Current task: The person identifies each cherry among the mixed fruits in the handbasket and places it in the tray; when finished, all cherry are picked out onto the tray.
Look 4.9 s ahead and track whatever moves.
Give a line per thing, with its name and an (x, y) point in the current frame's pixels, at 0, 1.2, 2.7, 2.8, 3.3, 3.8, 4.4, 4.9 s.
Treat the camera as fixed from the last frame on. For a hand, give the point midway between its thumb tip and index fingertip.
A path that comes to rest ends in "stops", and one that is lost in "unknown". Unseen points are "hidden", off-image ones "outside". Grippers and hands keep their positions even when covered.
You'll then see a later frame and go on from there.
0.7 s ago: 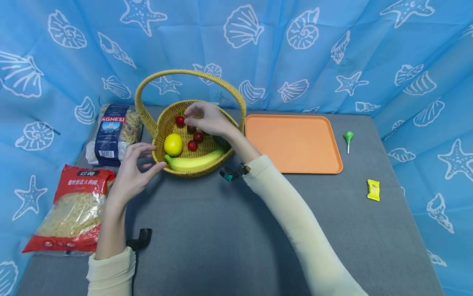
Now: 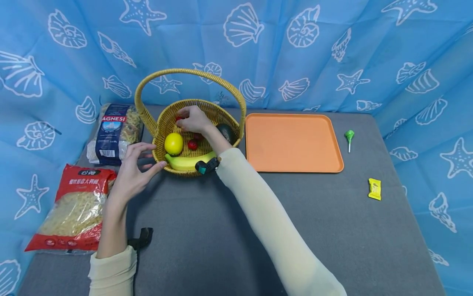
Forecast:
red cherry: (179, 119) (181, 121) (271, 125) (268, 124) (255, 123) stops
right hand: (181, 118) (182, 121) (271, 128) (268, 126) (258, 124) (259, 122) (247, 137) (200, 143)

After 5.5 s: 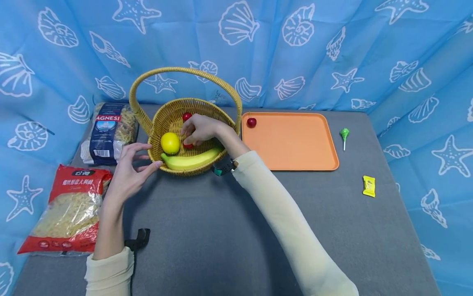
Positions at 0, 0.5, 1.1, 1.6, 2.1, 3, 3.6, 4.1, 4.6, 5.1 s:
red cherry: (188, 145) (185, 143) (186, 142) (203, 143) (264, 127) (266, 120) stops
right hand: (187, 140) (188, 142) (189, 144) (206, 146) (268, 129) (271, 120) (273, 119) (267, 120) (233, 139) (194, 133)

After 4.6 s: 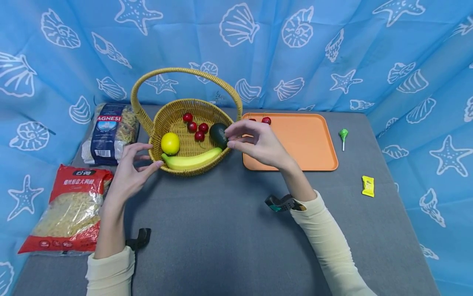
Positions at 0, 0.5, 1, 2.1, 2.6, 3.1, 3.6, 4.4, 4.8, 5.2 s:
red cherry: (199, 136) hidden hidden (188, 142) (205, 141) (269, 129) (283, 121) stops
right hand: (233, 139) (194, 133) (186, 137) (190, 144) (207, 144) (270, 130) (285, 122) (285, 119) (278, 118) (232, 138)

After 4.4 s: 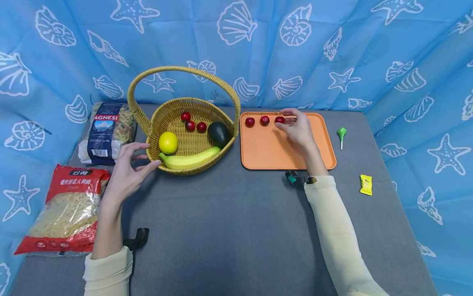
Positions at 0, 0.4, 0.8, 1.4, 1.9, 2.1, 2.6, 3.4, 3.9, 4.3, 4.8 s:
red cherry: (201, 127) (201, 127) (201, 127) (190, 131) (182, 135) (182, 136) (182, 138) (243, 139) (253, 145) (249, 147) (249, 147)
right hand: (283, 118) (276, 117) (230, 137) (186, 125) (184, 138) (184, 141) (184, 139) (245, 142) (255, 148) (253, 147) (255, 140)

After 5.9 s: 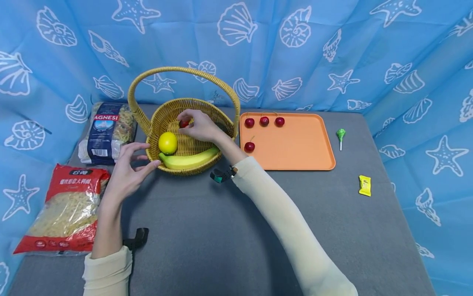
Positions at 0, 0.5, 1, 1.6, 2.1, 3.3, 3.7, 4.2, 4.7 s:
red cherry: (184, 123) (183, 128) (183, 125) (216, 135) (265, 140) stops
right hand: (183, 126) (181, 129) (183, 126) (218, 137) (265, 140) (268, 141) (244, 144) (200, 133) (183, 117)

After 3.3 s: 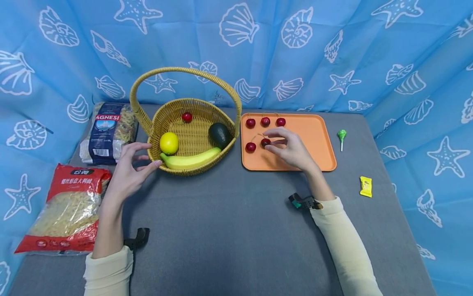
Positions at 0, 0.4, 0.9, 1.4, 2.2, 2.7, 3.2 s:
red cherry: (187, 117) (187, 117) (187, 117) (187, 117) (184, 124) (208, 136) (266, 142)
right hand: (269, 141) (246, 145) (201, 133) (184, 118) (185, 125) (209, 138) (267, 144)

